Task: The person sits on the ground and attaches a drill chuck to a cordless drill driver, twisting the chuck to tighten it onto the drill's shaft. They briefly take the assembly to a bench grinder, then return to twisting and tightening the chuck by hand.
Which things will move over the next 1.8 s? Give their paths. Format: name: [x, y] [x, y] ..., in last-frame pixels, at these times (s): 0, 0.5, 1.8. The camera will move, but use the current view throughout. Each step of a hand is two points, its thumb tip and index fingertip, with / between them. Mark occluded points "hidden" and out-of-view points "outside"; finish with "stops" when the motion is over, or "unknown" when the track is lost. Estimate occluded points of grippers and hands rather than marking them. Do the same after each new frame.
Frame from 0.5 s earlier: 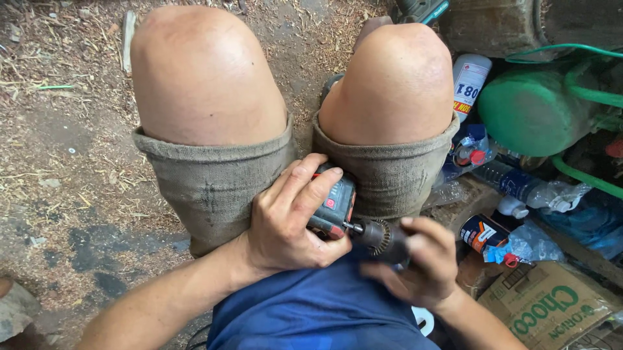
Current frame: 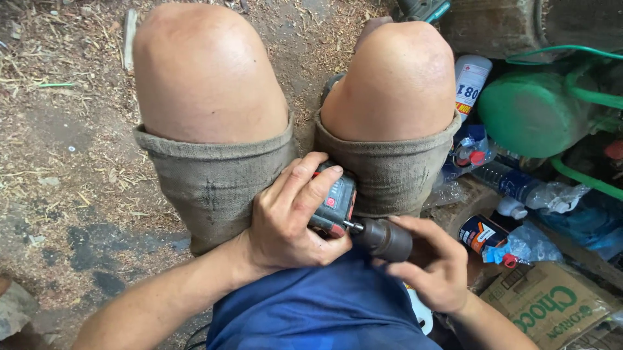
black and red battery pack: [331, 202] [332, 202] [334, 249]
dark metal drill chuck: [385, 239] [385, 233] [435, 262]
left hand: [337, 219]/[335, 167] [335, 221]/[336, 169] [336, 265]/[345, 196]
right hand: [397, 266]/[389, 220] [377, 246]/[397, 212] [425, 270]/[419, 248]

